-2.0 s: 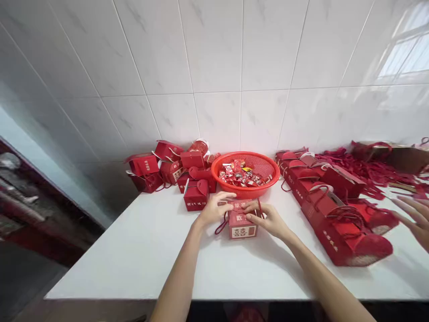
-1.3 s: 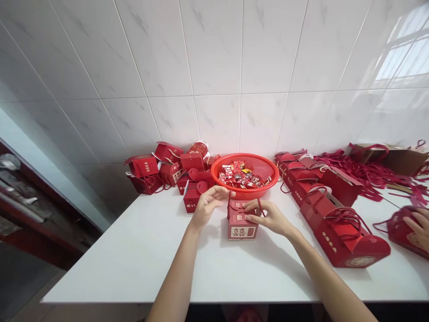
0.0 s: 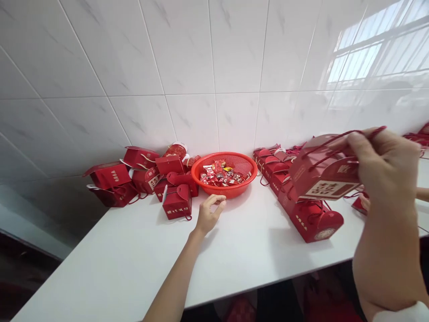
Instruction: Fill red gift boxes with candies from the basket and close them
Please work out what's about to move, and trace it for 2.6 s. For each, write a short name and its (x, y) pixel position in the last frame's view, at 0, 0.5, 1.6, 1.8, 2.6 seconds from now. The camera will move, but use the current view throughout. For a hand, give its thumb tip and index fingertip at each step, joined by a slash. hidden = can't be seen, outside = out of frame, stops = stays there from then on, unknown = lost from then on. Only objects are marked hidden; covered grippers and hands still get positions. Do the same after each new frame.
red gift box with cord handles: (324, 174) (336, 190) (329, 196) stops
left hand: (225, 202)/(227, 201) (229, 209)/(231, 211) (231, 215)/(235, 216) stops
right hand: (345, 136)/(341, 147) (328, 167)/(337, 177) (327, 176)/(333, 181) (281, 192)/(281, 194) outside

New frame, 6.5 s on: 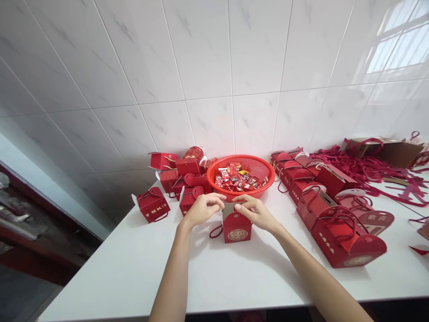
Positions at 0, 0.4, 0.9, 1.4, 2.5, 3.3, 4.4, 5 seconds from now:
left hand: (220, 207)/(224, 212) (223, 220)/(232, 211) (221, 229)/(230, 204) (225, 232)/(228, 204) (218, 195)/(222, 196) (218, 195)/(220, 194) (238, 174)/(237, 172) (242, 175)/(240, 172)
right hand: (235, 206)/(235, 218) (240, 221)/(227, 215) (238, 229)/(234, 226) (243, 238)/(244, 210) unknown

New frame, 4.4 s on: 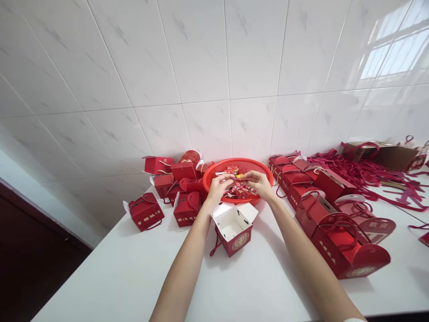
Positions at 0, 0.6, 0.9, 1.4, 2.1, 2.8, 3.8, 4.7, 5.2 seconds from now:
bunch of red and white wrapped candies: hidden hidden hidden hidden hidden (243, 178) (251, 172) (246, 173) (247, 174)
left hand: (235, 180)/(234, 177) (239, 181)/(237, 177) (238, 183)/(235, 176) (230, 180)/(229, 173) (227, 175)/(227, 171) (230, 179)/(231, 174) (229, 180)/(231, 172) (228, 189)/(230, 186) (230, 200)/(228, 195)
right hand: (243, 183)/(244, 178) (241, 186)/(241, 182) (251, 177)/(252, 172) (253, 174)/(254, 173) (245, 177)/(245, 177) (241, 179)/(244, 174) (249, 170)/(251, 170) stops

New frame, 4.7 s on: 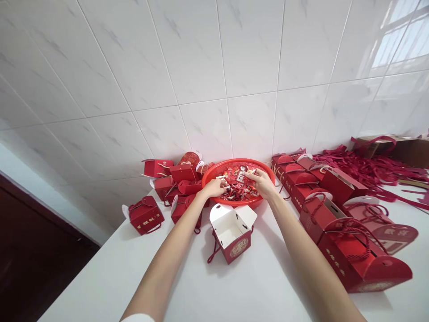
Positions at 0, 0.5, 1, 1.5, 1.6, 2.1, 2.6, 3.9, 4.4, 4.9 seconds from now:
left hand: (227, 191)/(229, 188) (229, 203)/(227, 198) unknown

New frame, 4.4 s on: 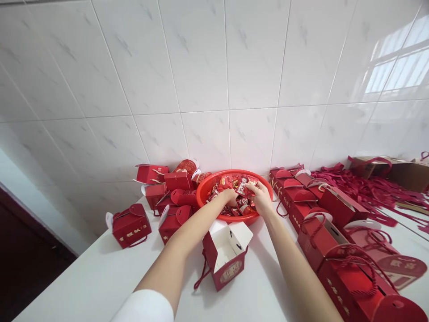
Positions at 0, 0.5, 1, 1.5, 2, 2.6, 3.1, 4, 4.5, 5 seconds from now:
right hand: (244, 183)/(247, 183) (246, 182)/(250, 184) (252, 180)/(255, 180) (249, 181)/(252, 180) stops

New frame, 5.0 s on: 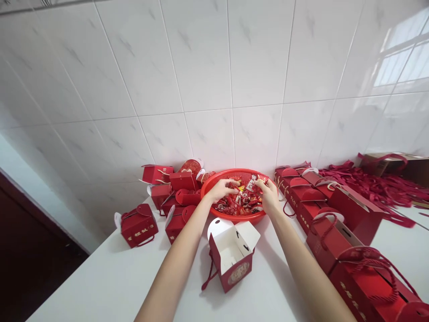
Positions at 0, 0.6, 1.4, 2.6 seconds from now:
red gift box with round gold emblem: (232, 257) (233, 259) (235, 264) (238, 268)
bunch of red and white wrapped candies: (255, 183) (254, 185) (233, 230) (242, 266)
red wrapped candies: (234, 185) (224, 271) stops
left hand: (242, 194)/(241, 187) (229, 250)/(242, 220) (204, 266)/(220, 234) (203, 284)/(222, 245)
right hand: (254, 180)/(256, 180) (250, 191)/(248, 182) (227, 243)/(232, 244) (261, 305)/(253, 283)

